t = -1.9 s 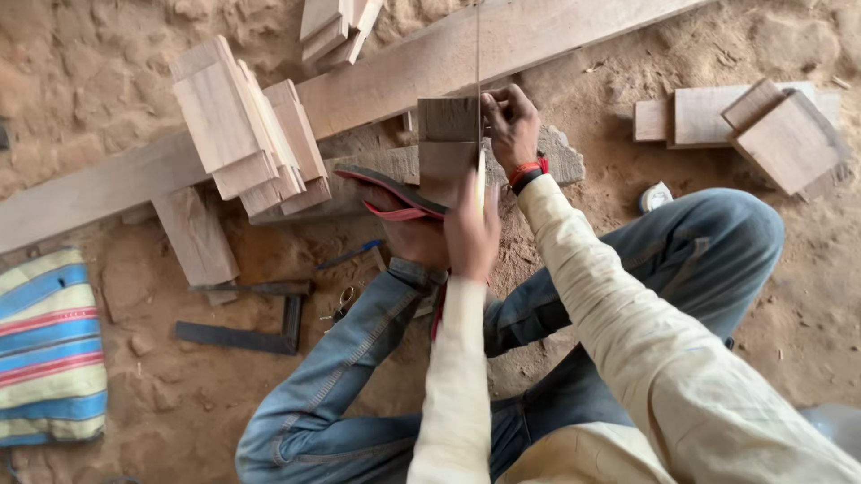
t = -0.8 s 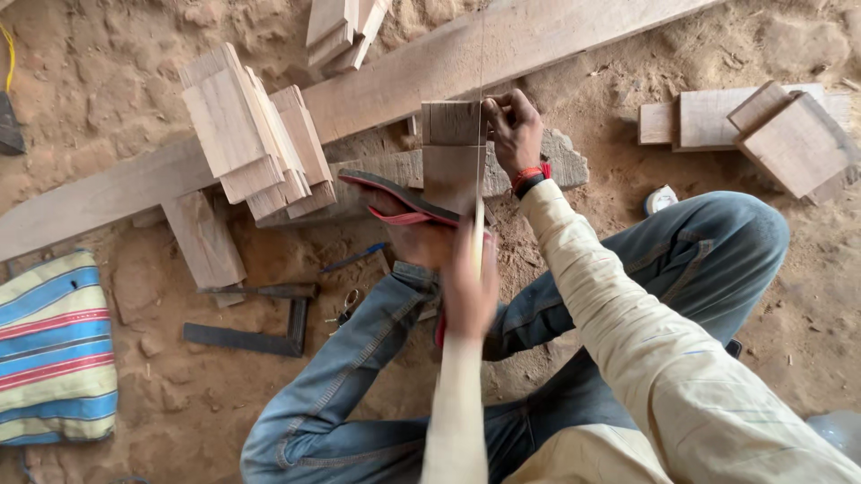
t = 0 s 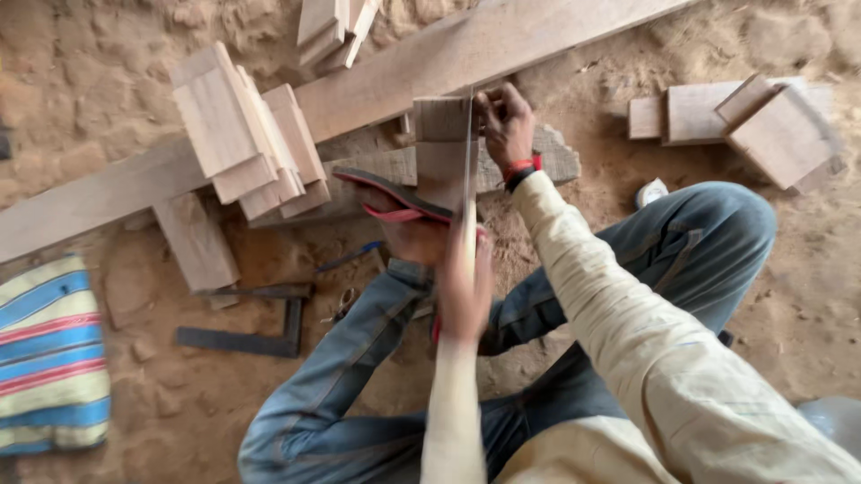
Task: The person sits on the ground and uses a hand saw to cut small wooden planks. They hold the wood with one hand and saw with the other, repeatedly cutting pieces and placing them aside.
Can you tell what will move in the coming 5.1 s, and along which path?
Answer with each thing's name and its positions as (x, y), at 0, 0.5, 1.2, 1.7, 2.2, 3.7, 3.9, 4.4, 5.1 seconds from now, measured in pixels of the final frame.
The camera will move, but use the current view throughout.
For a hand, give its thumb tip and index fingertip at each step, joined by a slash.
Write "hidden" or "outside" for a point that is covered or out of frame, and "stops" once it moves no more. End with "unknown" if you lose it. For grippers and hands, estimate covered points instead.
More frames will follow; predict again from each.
hand saw with pale yellow handle: (470, 155) (464, 259) (467, 268) (452, 272) (441, 312) (473, 263) (475, 377) (328, 331) (386, 283)
short wooden plank with tenon ends: (443, 155) (449, 154) (442, 167) (423, 157) (426, 166) (440, 171) (441, 164) (442, 153) (494, 140)
left hand: (492, 239)/(485, 213) (479, 387)/(452, 358) (489, 390)/(464, 362) (474, 403)/(456, 387) outside/(427, 435) (514, 405)/(482, 375) (476, 328)/(438, 301) outside (448, 437)/(432, 436)
right hand: (479, 91)/(484, 99) (481, 88)/(482, 92) (464, 90)/(462, 86) (442, 83)/(437, 77) (456, 36)/(463, 85) (479, 35)/(486, 91) (483, 23)/(487, 75) (445, 169)/(464, 131) (469, 160)/(467, 122)

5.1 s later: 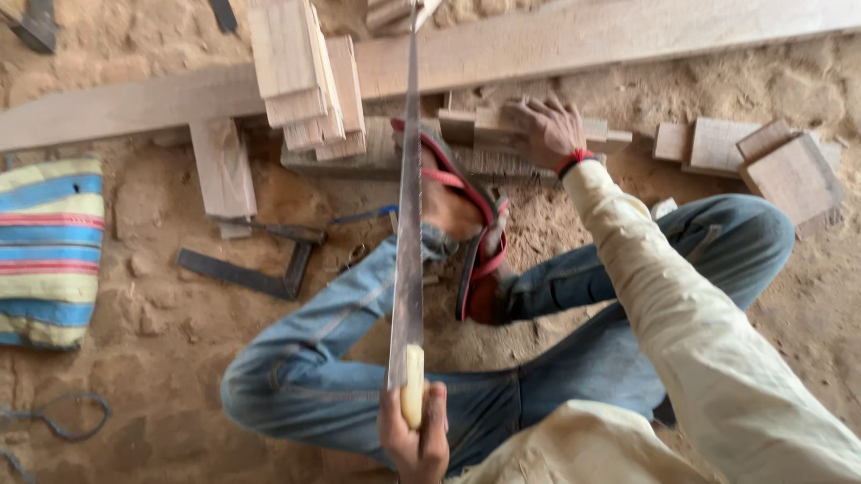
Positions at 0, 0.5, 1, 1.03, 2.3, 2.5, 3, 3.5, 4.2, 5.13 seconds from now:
hand saw with pale yellow handle: (409, 229) (456, 206) (469, 145) (472, 127) (461, 231) (476, 89) (465, 190) (460, 258) (442, 242) (458, 209)
short wooden plank with tenon ends: (527, 130) (540, 131) (540, 133) (541, 133) (542, 131) (542, 131) (542, 128) (542, 127) (543, 121) (557, 121)
left hand: (439, 385)/(423, 382) (467, 340)/(449, 315) (476, 243)/(460, 218) (478, 227)/(462, 201) (465, 352)/(450, 328) (485, 159)/(474, 134) (474, 294)/(467, 276) (466, 389)/(444, 360) (461, 388)/(442, 371) (473, 327)/(457, 306)
right hand: (500, 145)/(506, 108) (483, 132)/(499, 107) (489, 136)/(479, 110) (489, 136)/(479, 109) (491, 136)/(479, 107) (492, 132)/(480, 101) (496, 134)/(484, 106) (492, 130)/(480, 100) (492, 112)/(484, 94) (498, 125)/(511, 99)

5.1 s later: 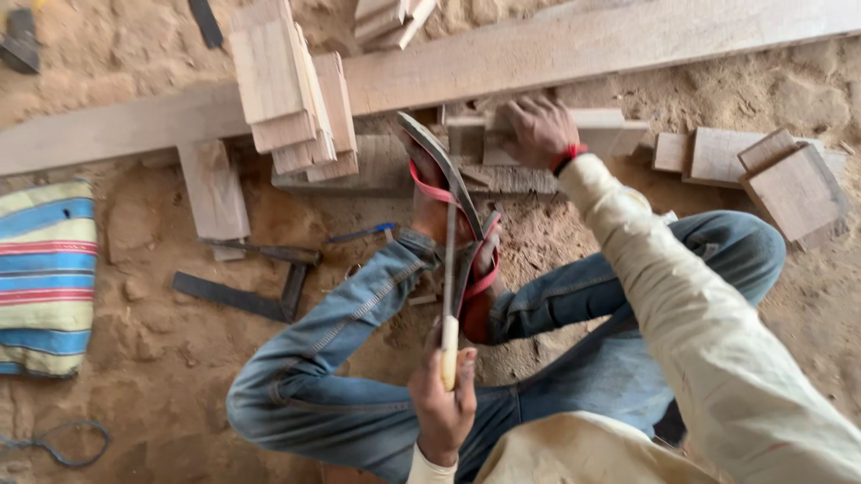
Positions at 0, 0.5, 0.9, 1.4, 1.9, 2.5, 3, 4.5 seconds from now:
hand saw with pale yellow handle: (451, 235) (478, 187) (481, 117) (483, 135) (465, 261) (467, 273) (469, 266) (342, 240)
short wooden plank with tenon ends: (552, 137) (553, 146) (553, 146) (553, 146) (556, 146) (559, 144) (557, 138) (746, 97)
left hand: (468, 356)/(451, 335) (486, 305)/(467, 272) (496, 211)/(482, 198) (497, 221)/(489, 199) (473, 382)/(455, 359) (485, 209)/(443, 144) (487, 202)/(474, 165) (398, 388)/(367, 370)
right hand: (491, 142)/(504, 115) (496, 153)/(487, 126) (497, 150)/(489, 129) (496, 151)/(486, 127) (497, 152)/(492, 129) (496, 153)/(498, 119) (499, 137)/(502, 111) (746, 121)/(739, 117)

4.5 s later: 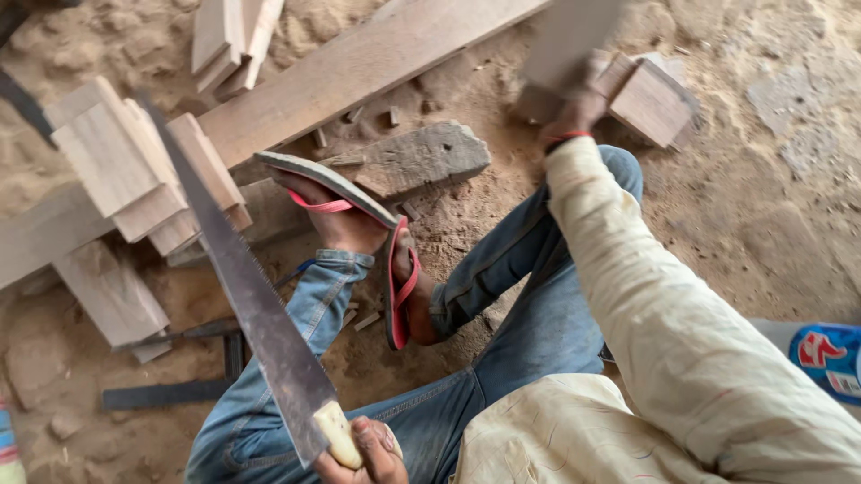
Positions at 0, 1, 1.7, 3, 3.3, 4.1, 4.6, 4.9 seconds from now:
hand saw with pale yellow handle: (256, 298) (244, 215) (267, 280) (310, 263) (295, 251) (307, 248) (297, 234) (293, 234)
short wooden plank with tenon ends: (572, 40) (635, 110) stops
short wooden plank with tenon ends: (258, 40) (258, 40) (258, 40) (258, 40) (258, 40) (220, 6) (309, 39) (332, 34)
left hand: (361, 419)/(328, 414) (327, 310)/(293, 297) (371, 398)/(341, 389) (393, 354)/(362, 338) (380, 338)/(360, 330) (375, 308)/(353, 302) (376, 317)/(347, 306) (369, 309)/(341, 298)
right hand: (585, 59)/(582, 57) (465, 131)/(463, 121) (442, 182)/(445, 145) (363, 151)/(367, 140) (324, 135)/(328, 123) (282, 78)/(294, 84) (390, 55)/(384, 63) (418, 48)/(405, 67)

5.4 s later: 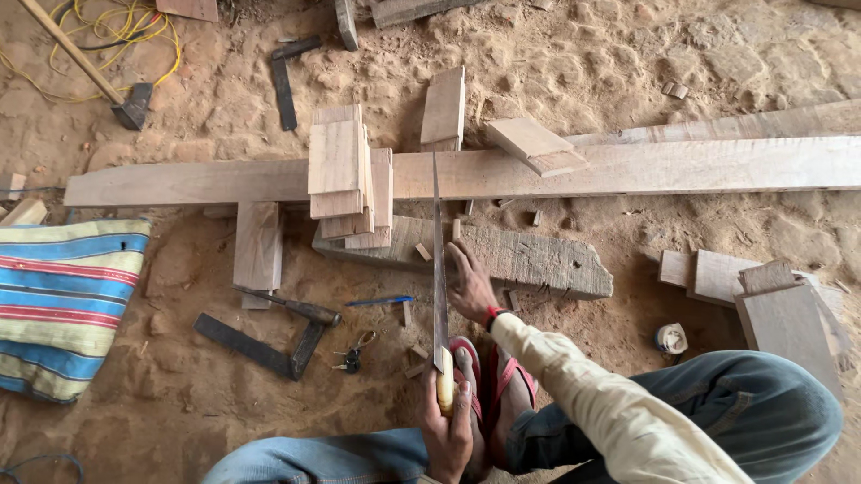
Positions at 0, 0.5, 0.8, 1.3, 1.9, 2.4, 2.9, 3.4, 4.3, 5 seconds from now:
hand saw with pale yellow handle: (440, 282) (437, 287) (446, 286) (448, 281) (441, 282) (440, 283) (460, 298) (481, 296) (504, 283) (521, 248)
short wooden plank with tenon ends: (535, 145) (535, 145) (535, 145) (535, 144) (518, 130) (538, 191) (523, 269) (522, 270) (527, 274) (529, 280)
left hand: (462, 385)/(447, 361) (461, 385)/(437, 357) (467, 384)/(454, 364) (466, 385)/(445, 354) (463, 387)/(445, 356) (465, 391)/(450, 361) (476, 391)/(463, 369) (488, 400)/(473, 370) (508, 375)/(494, 346) (520, 354)/(506, 326)
right hand: (446, 286)/(451, 242) (443, 266)/(451, 221) (437, 313)/(426, 283) (557, 168)/(551, 171) (558, 144)/(554, 150) (612, 125)/(613, 112) (549, 201)/(548, 194) (554, 200)/(554, 201) (531, 203)/(539, 206) (530, 210)/(538, 216)

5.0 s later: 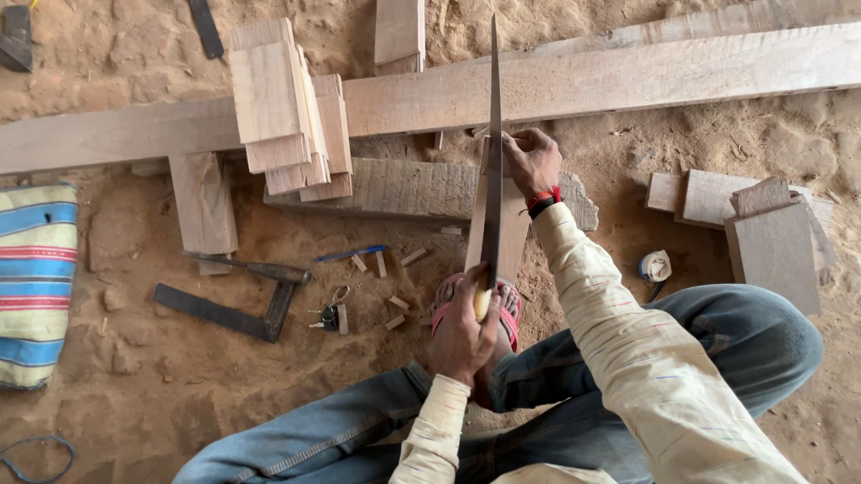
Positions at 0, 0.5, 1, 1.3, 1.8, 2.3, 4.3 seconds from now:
hand saw with pale yellow handle: (492, 181) (484, 190) (501, 121) (502, 118) (492, 194) (488, 205) (499, 250)
left hand: (496, 296)/(480, 267) (478, 290)/(464, 262) (506, 215)/(489, 188) (503, 211)/(487, 185) (486, 319)/(475, 293) (489, 306)/(478, 278) (481, 373)/(475, 344)
right hand: (501, 134)/(511, 140) (500, 136)/(509, 143) (509, 134)/(516, 150) (506, 136)/(514, 154) (509, 138)/(515, 143) (507, 136)/(513, 141) (535, 142)/(542, 151)

